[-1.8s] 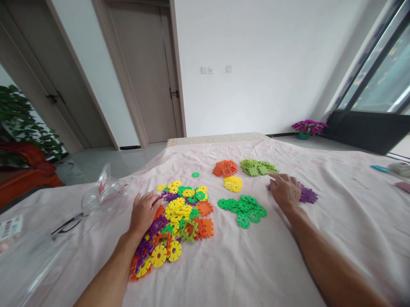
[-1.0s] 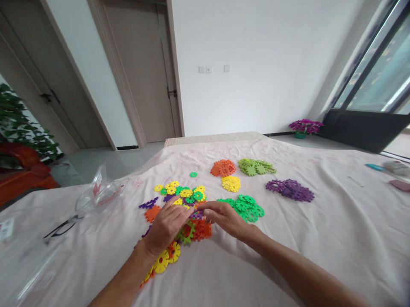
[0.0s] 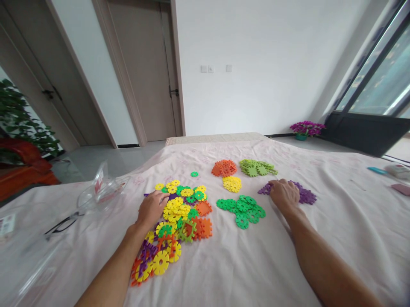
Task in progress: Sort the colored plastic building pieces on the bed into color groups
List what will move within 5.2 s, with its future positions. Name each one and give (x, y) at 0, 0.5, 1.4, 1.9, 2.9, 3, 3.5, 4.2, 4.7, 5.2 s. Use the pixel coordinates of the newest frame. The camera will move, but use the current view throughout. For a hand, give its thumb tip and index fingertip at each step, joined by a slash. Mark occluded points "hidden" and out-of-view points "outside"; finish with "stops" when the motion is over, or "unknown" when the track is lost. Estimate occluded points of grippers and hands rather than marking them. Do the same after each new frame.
dark purple square piece: (170, 197) (170, 195) (215, 205) (266, 183) hidden hidden hidden (274, 189) stops
orange square piece: (204, 208) (204, 208) (204, 208) (204, 208) (204, 208) (204, 208) (211, 199) (192, 191) stops
bright orange square piece: (204, 228) (204, 228) (204, 228) (204, 228) (204, 228) (204, 228) (205, 227) (183, 212) stops
purple square frame piece: hidden hidden (134, 240) (134, 240) (125, 236) (125, 235) (151, 209) hidden hidden hidden
left hand: (167, 197)/(170, 195) (172, 197)/(169, 193) (211, 207)/(207, 203) (190, 252)/(202, 229) (155, 257)/(158, 225) (157, 253)/(159, 224) (209, 225)/(209, 202) (164, 191)/(166, 188) (152, 195)/(152, 193) (155, 196)/(156, 193)
right hand: (273, 186)/(270, 183) (267, 186)/(262, 184) (219, 203)/(214, 195) (269, 179)/(268, 177) (262, 185)/(260, 183) (262, 185)/(259, 184) (263, 185)/(260, 184) (242, 186)/(237, 183) (208, 186)/(202, 181) (190, 196)/(190, 192)

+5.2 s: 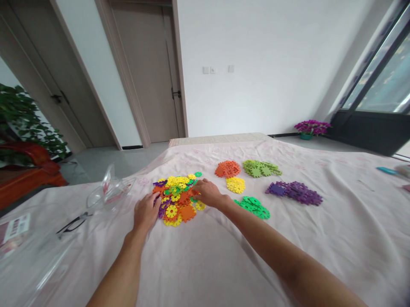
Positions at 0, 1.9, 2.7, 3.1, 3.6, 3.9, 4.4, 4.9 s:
orange square piece: (195, 194) (211, 173) stops
yellow snowflake disc: (201, 206) (201, 206) (201, 206) (201, 206) (209, 198) (226, 185) hidden hidden

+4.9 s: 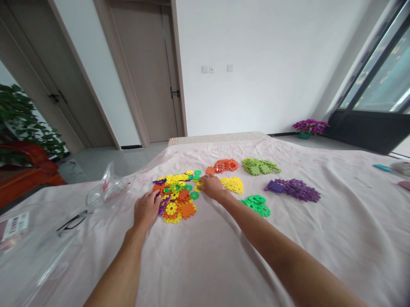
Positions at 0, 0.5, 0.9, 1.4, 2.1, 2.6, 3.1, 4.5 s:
yellow snowflake disc: (200, 184) (208, 195) (208, 195) (208, 194) (225, 182) hidden hidden hidden
left hand: (159, 196)/(160, 191) (159, 196)/(160, 191) (159, 196)/(160, 191) (159, 196)/(160, 192) (157, 194)/(158, 190) (151, 193)/(154, 188) (151, 194)/(151, 186) (179, 199)/(181, 197)
right hand: (199, 187)/(201, 184) (206, 178)/(207, 181) (229, 179)/(227, 180) (207, 196)/(208, 191) (230, 181)/(229, 182) (201, 196)/(195, 192) (205, 193)/(204, 195) (207, 193)/(203, 193)

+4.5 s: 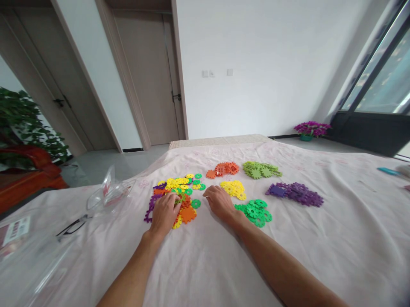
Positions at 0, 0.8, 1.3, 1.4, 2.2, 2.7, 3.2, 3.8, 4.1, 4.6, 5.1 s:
light green gear ring: (180, 199) (228, 179) hidden hidden hidden hidden hidden hidden hidden hidden hidden
green snowflake disc: (196, 204) (196, 204) (196, 204) (196, 204) (196, 206) (208, 197) (230, 211) hidden hidden hidden hidden
dark orange square piece: (186, 202) (186, 202) (186, 202) (186, 202) (186, 202) (186, 202) (184, 202) (191, 207) (191, 206) (195, 203) (232, 178)
left hand: (179, 203)/(180, 201) (174, 200)/(178, 194) (165, 198)/(167, 193) (164, 198)/(166, 193) (184, 205)/(184, 196) (179, 200)/(183, 199) (185, 205)/(183, 196) (195, 213)/(192, 196) (195, 212)/(193, 197) (190, 207)/(192, 198) (163, 197)/(163, 191)
right hand: (207, 197)/(203, 197) (232, 178)/(233, 183) unknown

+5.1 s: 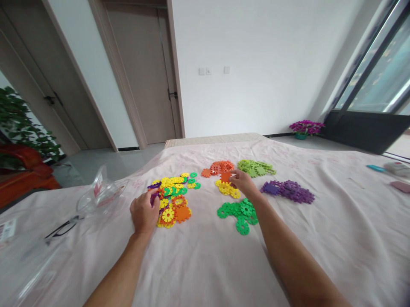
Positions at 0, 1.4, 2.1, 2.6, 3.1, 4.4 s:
bright orange square piece: (182, 214) (182, 214) (183, 213) (211, 179) (221, 171) (221, 171)
orange square frame piece: (179, 202) (179, 202) (179, 202) (179, 202) (179, 202) (190, 202)
left hand: (157, 197)/(157, 190) (160, 198)/(162, 191) (162, 198)/(166, 194) stops
right hand: (230, 181)/(228, 174) (213, 186)/(207, 182) (189, 211)/(188, 204) (216, 183)/(215, 178) (201, 196)/(194, 192) (190, 210)/(187, 193)

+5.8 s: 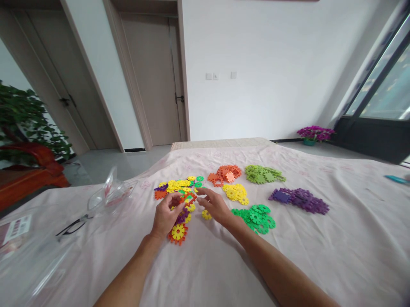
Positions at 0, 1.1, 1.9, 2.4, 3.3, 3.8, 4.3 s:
yellow snowflake disc: (207, 214) (207, 214) (221, 196) hidden hidden hidden hidden
green snowflake disc: (200, 178) (200, 178) (200, 178) (200, 178) (196, 194) (197, 193) hidden
left hand: (184, 203)/(182, 197) (176, 203)/(176, 199) (164, 203)/(169, 198) (191, 187)/(188, 178) (183, 189)/(183, 184) (183, 200)/(187, 194) (175, 202)/(177, 194)
right hand: (199, 199)/(196, 194) (204, 208)/(201, 202) (220, 193)/(219, 193) (212, 199)/(209, 197) (204, 206)/(204, 193) (203, 201)/(200, 194) (201, 207)/(195, 201)

